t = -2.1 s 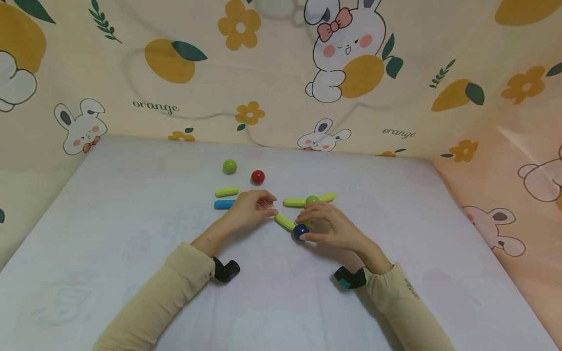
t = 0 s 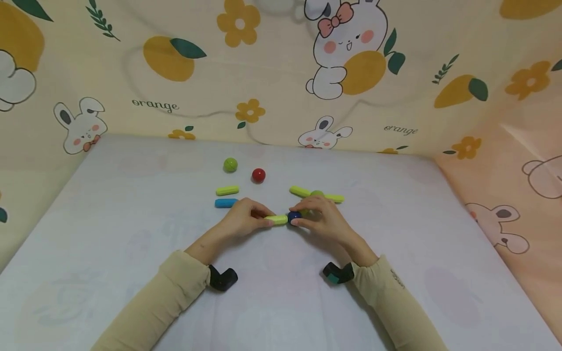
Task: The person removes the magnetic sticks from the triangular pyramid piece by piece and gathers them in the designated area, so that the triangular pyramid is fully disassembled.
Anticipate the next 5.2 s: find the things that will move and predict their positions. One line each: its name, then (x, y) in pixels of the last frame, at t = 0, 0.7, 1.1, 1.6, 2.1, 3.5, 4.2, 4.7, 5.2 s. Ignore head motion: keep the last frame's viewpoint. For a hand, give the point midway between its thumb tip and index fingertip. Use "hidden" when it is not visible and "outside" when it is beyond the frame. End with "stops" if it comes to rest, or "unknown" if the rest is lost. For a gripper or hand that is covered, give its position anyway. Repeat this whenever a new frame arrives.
lime green magnetic stick: (276, 220) (250, 220) (231, 215) (226, 207) stops
dark blue ball: (294, 218) (293, 218) (294, 219) (294, 219) (294, 218) (292, 227) (286, 222) (284, 219) (278, 222)
lime green ball: (317, 195) (317, 195) (317, 196) (317, 196) (317, 196) (314, 203) (315, 208) (317, 210) (323, 206)
left hand: (279, 220) (252, 219) (233, 214) (229, 207) (229, 205) (281, 207) (294, 221) (291, 218) (287, 220)
right hand: (297, 218) (297, 218) (297, 218) (297, 219) (297, 218) (312, 206) (306, 215) (305, 214) (312, 207)

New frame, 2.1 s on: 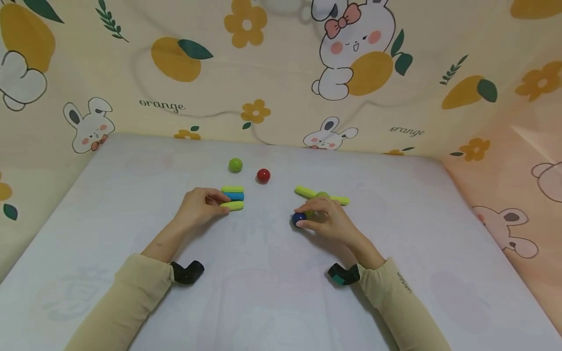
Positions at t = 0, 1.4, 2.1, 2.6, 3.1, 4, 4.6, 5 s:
dark blue ball: (299, 219) (296, 228) (291, 223) (288, 220) (283, 223) (281, 204) (282, 190) (281, 189)
lime green ball: (322, 197) (319, 204) (320, 209) (322, 211) (328, 207) stops
left hand: (234, 205) (286, 207) (299, 222) (296, 219) (292, 221) (288, 201) (288, 189) (287, 188)
right hand: (302, 219) (317, 207) (311, 216) (310, 215) (317, 208) stops

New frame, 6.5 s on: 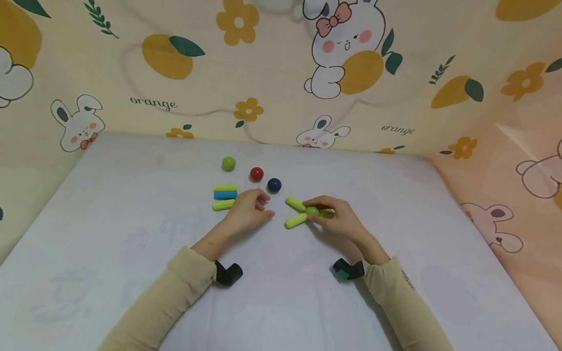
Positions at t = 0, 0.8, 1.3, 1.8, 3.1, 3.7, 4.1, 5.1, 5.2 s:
lime green magnetic stick: (296, 204) (280, 213) (277, 215) (277, 215) (259, 225) (236, 222) (226, 218) (226, 210) (227, 209)
lime green magnetic stick: (296, 221) (287, 232) (283, 233) (283, 234) (281, 233) stops
lime green magnetic stick: (327, 214) (314, 216) (311, 218) stops
lime green ball: (312, 213) (299, 218) (296, 220) stops
left hand: (276, 207) (278, 212) (279, 214) (279, 215) (260, 223) (237, 221) (227, 218) (224, 207) (225, 205)
right hand: (311, 211) (299, 218) stops

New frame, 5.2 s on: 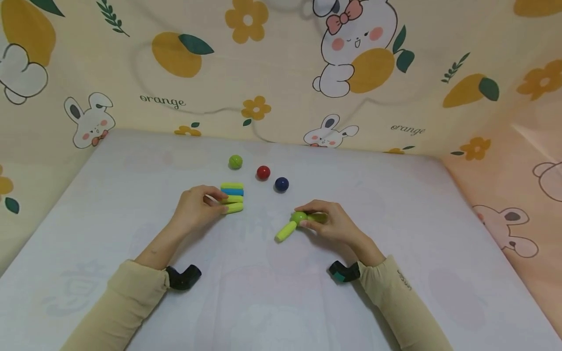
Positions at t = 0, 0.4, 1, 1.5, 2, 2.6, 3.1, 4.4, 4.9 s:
lime green magnetic stick: (285, 231) (283, 228) (281, 221) (281, 219) (281, 218) (281, 219) (272, 225) (231, 213) (231, 212)
left hand: (232, 203) (245, 203) (265, 214) (277, 218) (283, 220) (282, 221) (273, 224) (232, 213) (229, 212)

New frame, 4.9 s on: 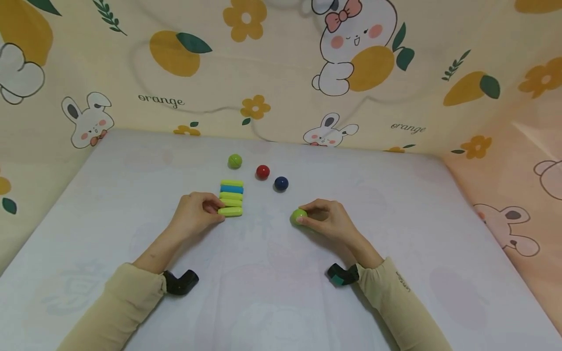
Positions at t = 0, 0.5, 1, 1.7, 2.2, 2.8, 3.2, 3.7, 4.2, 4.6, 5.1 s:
lime green ball: (299, 217) (296, 217) (285, 217) (284, 216) (285, 216) (285, 215) (284, 215) (285, 218) (276, 221) (273, 206) (270, 194)
left hand: (228, 212) (231, 206) (251, 206) (273, 214) (283, 216) (291, 216) (291, 217) (292, 219) (281, 221) (279, 207) (276, 193)
right hand: (304, 216) (301, 215) (290, 214) (296, 216) (307, 219) stops

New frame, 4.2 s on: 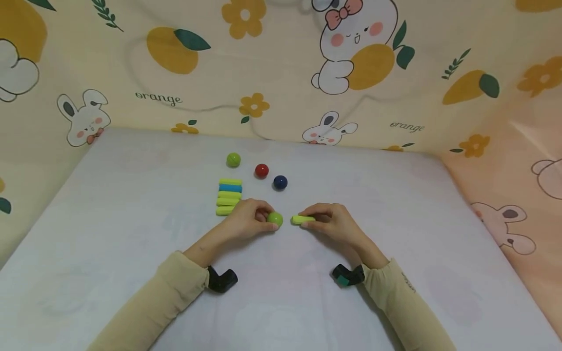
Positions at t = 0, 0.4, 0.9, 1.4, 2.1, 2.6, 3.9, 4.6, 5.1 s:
lime green magnetic stick: (303, 220) (303, 221) (303, 220) (302, 220) (302, 221) (303, 221) (282, 221) stops
lime green ball: (275, 220) (272, 205) (269, 193) (266, 185) stops
left hand: (280, 220) (279, 206) (276, 192) (274, 184) (272, 186) (269, 187) (267, 209) (279, 216) (287, 219)
right hand: (306, 221) (306, 220) (307, 220) (306, 220) (307, 220) (306, 220) (284, 221) (294, 219) (307, 221)

